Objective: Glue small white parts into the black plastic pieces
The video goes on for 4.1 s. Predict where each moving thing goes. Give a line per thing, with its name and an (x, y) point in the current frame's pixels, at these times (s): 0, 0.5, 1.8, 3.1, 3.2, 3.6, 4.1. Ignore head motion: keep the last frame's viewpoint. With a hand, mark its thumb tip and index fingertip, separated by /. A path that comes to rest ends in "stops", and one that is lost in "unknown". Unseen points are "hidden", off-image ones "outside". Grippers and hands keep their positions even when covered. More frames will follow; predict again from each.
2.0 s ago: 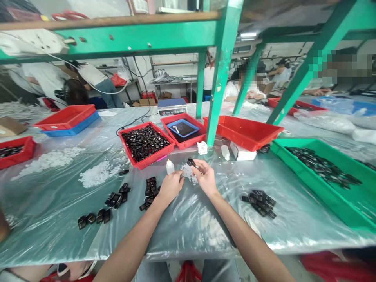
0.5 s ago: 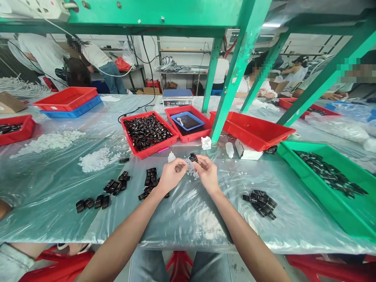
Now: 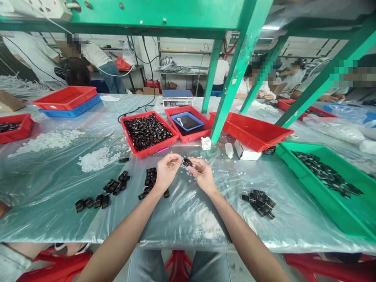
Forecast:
left hand: (183, 159)/(181, 158) (184, 160)/(183, 159) (188, 178)/(190, 182) (183, 163)/(187, 164) (184, 163)/(187, 162) (185, 163)/(187, 159) (187, 169)/(190, 155)

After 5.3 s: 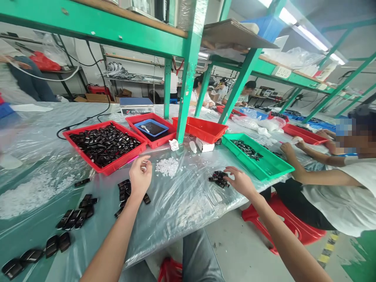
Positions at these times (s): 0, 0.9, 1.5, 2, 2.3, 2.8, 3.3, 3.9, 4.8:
bunch of black plastic pieces: hidden (145, 197) (151, 197) (163, 173) (161, 162) (161, 160) (160, 160) (163, 160) (164, 160)
left hand: (150, 161)/(151, 157) (138, 157)/(140, 155) (143, 159)/(146, 158) (154, 161)/(156, 159) (162, 165)/(163, 161) (160, 164)/(158, 162) (159, 163)/(157, 157) (162, 163)/(159, 161) (162, 161)/(161, 159)
right hand: (225, 175)/(223, 172) (155, 193)/(137, 195) (154, 201)/(154, 194) (164, 176)/(161, 177) (163, 162)/(162, 167) (166, 157)/(167, 154) (166, 158)/(164, 155) (167, 157)/(168, 157) (166, 162)/(163, 158)

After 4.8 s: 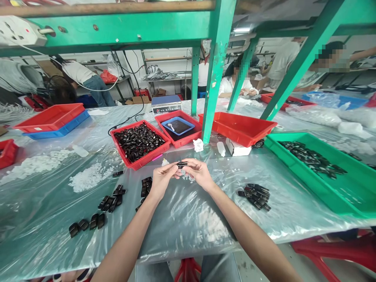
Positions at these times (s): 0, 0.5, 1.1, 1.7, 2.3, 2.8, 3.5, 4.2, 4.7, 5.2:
bunch of black plastic pieces: (182, 164) (180, 165) (181, 165) (186, 159) (180, 164) (181, 165) (188, 156) (183, 160) stops
left hand: (178, 166)/(180, 163) (176, 164)/(176, 164) (177, 164)/(176, 166) (181, 167)/(183, 166) (179, 167)/(179, 163) (179, 169)/(180, 163) (167, 167)/(165, 156) (157, 156)/(162, 161) (160, 157)/(161, 160) (162, 157)/(161, 165)
right hand: (183, 168)/(182, 162) (181, 167)/(180, 162) (183, 167)/(181, 161) (187, 162)/(187, 157) (181, 168)/(180, 162) (181, 170)/(179, 164) (187, 160)/(190, 157) (183, 164)/(183, 160) (187, 160)/(185, 162) (187, 161)/(185, 162)

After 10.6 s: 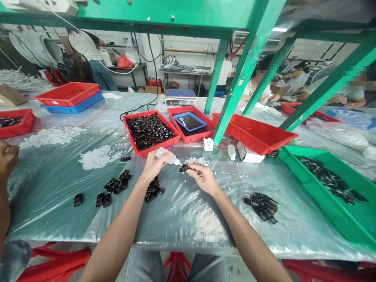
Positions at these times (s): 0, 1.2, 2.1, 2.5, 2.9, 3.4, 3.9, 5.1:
bunch of black plastic pieces: (184, 168) (186, 166) (201, 153) (200, 155) (194, 158) (189, 162) (190, 165) (187, 165)
left hand: (171, 152)/(170, 158) (171, 152)/(172, 156) (177, 158)/(173, 149) (184, 173)/(186, 175) (185, 169)/(186, 173) (184, 159)/(182, 162) stops
right hand: (187, 169)/(184, 168) (188, 168)/(185, 164) (199, 158)/(201, 154) (198, 159)/(200, 155) (193, 163)/(194, 158) (190, 166)/(188, 160) (192, 167)/(189, 162) (188, 168)/(185, 164)

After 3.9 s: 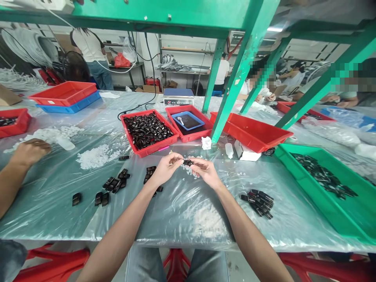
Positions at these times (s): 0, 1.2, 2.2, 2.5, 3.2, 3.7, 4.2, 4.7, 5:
bunch of black plastic pieces: (188, 163) (186, 163) (200, 160) (257, 197) hidden hidden hidden hidden hidden
bunch of black plastic pieces: hidden hidden hidden hidden hidden (154, 189) (164, 185) (170, 186) (181, 172)
left hand: (183, 159)/(183, 160) (183, 159)/(182, 160) (177, 157)/(176, 152) (178, 157)/(178, 152) (166, 151)/(167, 147) (147, 146)/(147, 141) (150, 147)/(151, 142) (151, 147)/(153, 143) (164, 150)/(169, 148)
right hand: (190, 165)/(188, 160) (187, 165)/(184, 162) (201, 165)/(202, 159) (256, 200)/(257, 195) (236, 190)/(234, 183) (154, 194)/(148, 181) (162, 188)/(159, 186) (174, 188)/(168, 187) (182, 174)/(182, 166)

